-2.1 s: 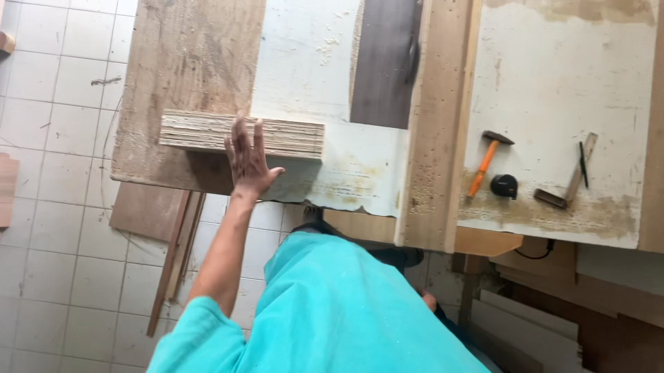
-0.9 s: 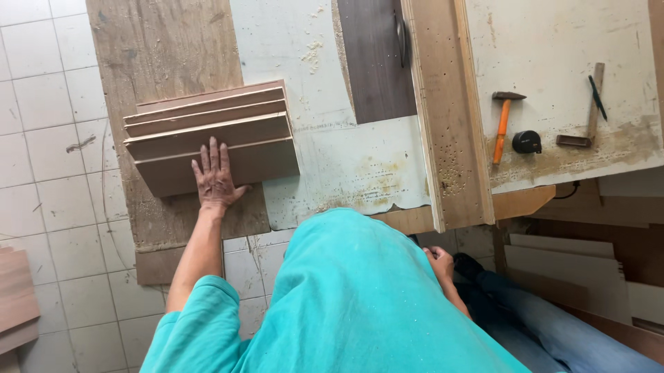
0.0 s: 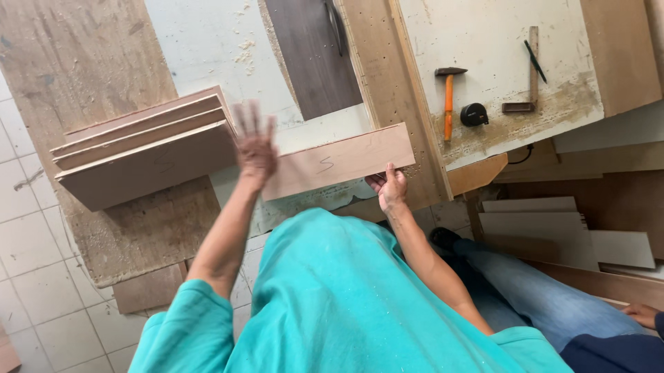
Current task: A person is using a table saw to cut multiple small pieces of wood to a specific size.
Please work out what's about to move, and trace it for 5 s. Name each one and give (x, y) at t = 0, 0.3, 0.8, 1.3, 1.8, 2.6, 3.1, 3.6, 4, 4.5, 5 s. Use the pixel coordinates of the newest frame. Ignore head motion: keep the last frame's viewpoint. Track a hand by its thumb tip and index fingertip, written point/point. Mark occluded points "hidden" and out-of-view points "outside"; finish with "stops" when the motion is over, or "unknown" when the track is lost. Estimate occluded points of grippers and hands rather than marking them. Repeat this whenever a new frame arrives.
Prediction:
plywood board marked S: (334, 162) (333, 158) (314, 163) (304, 164) (293, 146) (291, 131) (286, 111) (288, 103) (286, 96) (285, 90) (283, 87)
plywood board marked S: (148, 167) (133, 168) (107, 176) (104, 189) (110, 195) stops
plywood board marked S: (141, 144) (134, 144) (104, 152) (97, 175) (93, 182) stops
plywood board marked S: (138, 133) (132, 131) (101, 139) (98, 157) (102, 162) stops
plywood board: hidden (130, 124) (102, 132) (100, 139) stops
left hand: (280, 150)/(276, 121) (241, 158)/(229, 123) (224, 162)/(220, 122) (208, 155)/(220, 131) (247, 169)/(225, 146) (210, 135)/(209, 112) (275, 158)/(263, 112) (287, 135)/(284, 93) (285, 130)/(282, 88) (284, 123)/(281, 81) (283, 120)/(280, 78)
right hand: (392, 164)/(386, 165) (390, 161)/(385, 163) (369, 158)/(363, 159) (361, 158)/(356, 160) (356, 144)/(352, 146) (331, 143)/(325, 120) (328, 123)/(320, 99) (322, 117)/(309, 102) (321, 110)/(305, 91) (319, 102)/(304, 85) (316, 99)/(303, 82)

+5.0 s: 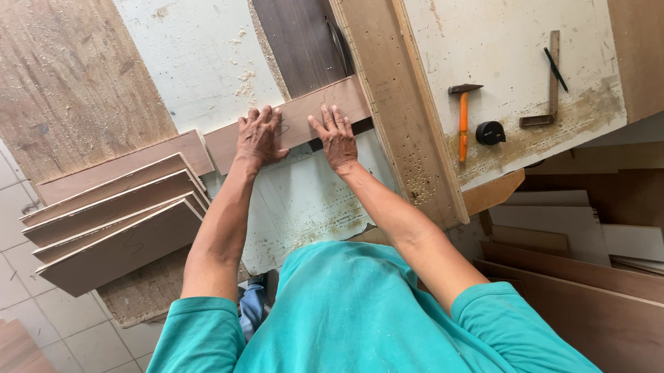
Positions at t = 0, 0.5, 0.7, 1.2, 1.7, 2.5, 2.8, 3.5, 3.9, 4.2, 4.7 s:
plywood board marked S: (286, 124) (287, 123) (287, 123) (285, 123) (285, 122) (282, 119) (284, 120) (284, 121) (285, 124) (294, 145) (309, 201)
left hand: (289, 159)/(282, 114) (291, 157)/(283, 113) (292, 156)/(282, 113) (291, 155)/(280, 113) (293, 155)/(280, 114) (291, 154)/(278, 116) (291, 154)/(277, 113) (286, 154)/(278, 112) (288, 159)/(280, 116) (295, 179)/(288, 137) (311, 230)/(296, 197)
right hand: (322, 134)/(307, 118) (320, 136)/(307, 118) (320, 136)/(306, 117) (320, 135)/(305, 117) (320, 132)/(306, 115) (319, 129)/(304, 113) (318, 135)/(304, 118) (320, 137)/(307, 117) (320, 140)/(309, 121) (329, 161)/(318, 144) (375, 185)/(379, 192)

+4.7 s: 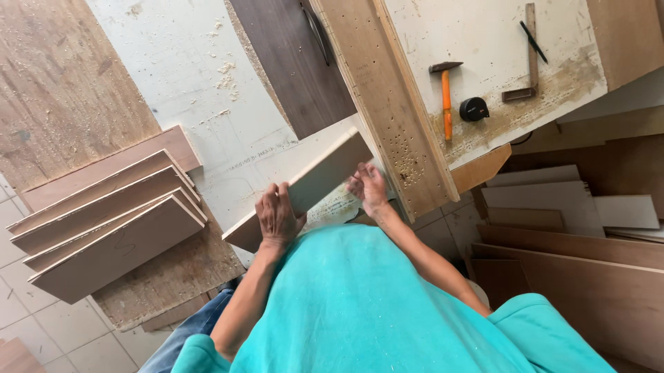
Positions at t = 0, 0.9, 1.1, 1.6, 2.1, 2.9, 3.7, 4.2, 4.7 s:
plywood board marked S: (299, 190) (348, 175) (351, 174) (380, 175) (374, 182) (444, 107) (468, 96) (496, 38) (480, 7)
thin wooden strip: hidden (375, 212) (385, 222) (286, 146) (335, 200) (279, 207) (272, 205) (254, 201) (238, 180)
left hand: (303, 219)/(285, 186) (344, 245)/(337, 243) (356, 254)/(350, 253) (271, 196)/(272, 203) (333, 241)/(322, 234) (276, 209)/(280, 220) (276, 226)/(270, 219) (264, 230)/(257, 220) (259, 212)/(251, 204)
right hand: (362, 169)/(367, 176) (440, 146)/(402, 153) (443, 139)/(414, 150) (475, 134)/(435, 142) (453, 152)/(417, 149) (436, 167)/(445, 152) (480, 148)/(483, 138) (558, 84)/(560, 102) (503, 76)/(486, 73)

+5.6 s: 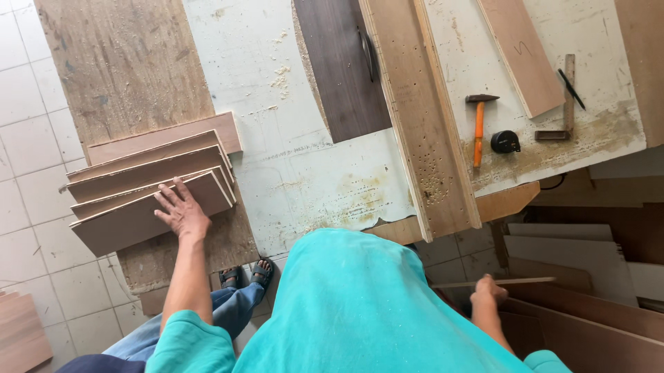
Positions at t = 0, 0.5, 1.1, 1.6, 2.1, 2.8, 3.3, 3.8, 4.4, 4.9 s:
plywood board marked S: (150, 214) (254, 198) (329, 179) (327, 158) (320, 135) (317, 115) (316, 111) stops
thin wooden strip: (492, 282) (427, 225) hidden hidden hidden hidden hidden hidden hidden hidden
left hand: (199, 228)/(176, 184) (297, 210)/(286, 171) (335, 214)/(337, 173) (320, 191)/(317, 158) (319, 168)/(318, 133) (317, 148)/(314, 115) (316, 144)/(313, 110) (315, 142)/(313, 110) stops
right hand: (491, 274)/(505, 292) (427, 242)/(428, 253) (392, 181)/(389, 185) (356, 182)/(353, 160) (352, 152)/(345, 132) (346, 134)/(339, 111) (345, 129)/(339, 107) (347, 130)/(340, 109) (347, 125)/(338, 108) (350, 118)/(340, 108)

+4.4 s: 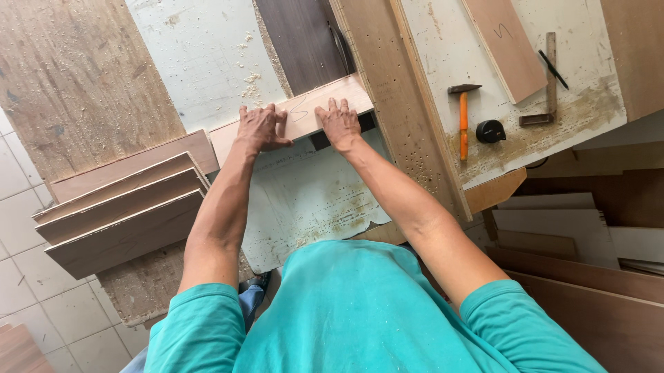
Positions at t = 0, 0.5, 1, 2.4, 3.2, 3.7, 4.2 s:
plywood board marked S: (290, 118) (289, 117) (289, 120) (325, 208) (394, 177) (494, 115) (501, 39)
left hand: (297, 150)/(288, 120) (295, 148)/(285, 119) (292, 152)/(284, 117) (323, 218)/(318, 209) (372, 218)/(348, 177) (324, 222)/(310, 201) (220, 223)/(202, 209)
right hand: (325, 129)/(314, 112) (327, 122)/(316, 111) (324, 133)/(314, 111) (359, 188)/(369, 179) (389, 195)/(381, 186) (521, 136)/(507, 133) (433, 127)/(425, 124)

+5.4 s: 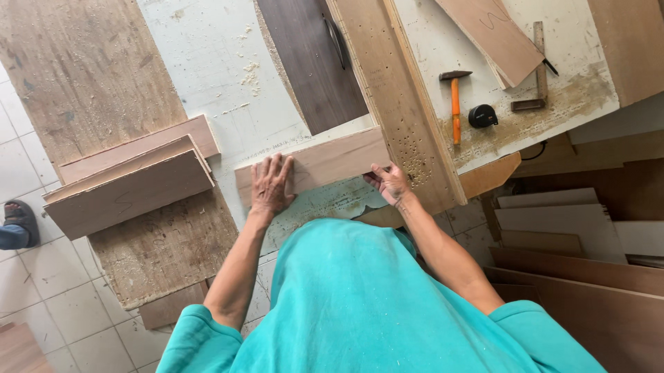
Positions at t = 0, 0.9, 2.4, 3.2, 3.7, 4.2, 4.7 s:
plywood board marked S: (312, 168) (306, 158) (291, 113) (288, 108) stops
left hand: (296, 202)/(292, 160) (305, 189)/(305, 156) (289, 144)/(289, 111) (286, 137)/(287, 106) stops
right hand: (370, 165)/(375, 158) (328, 173)/(315, 150) (314, 127)/(302, 105) (313, 121)/(301, 99) stops

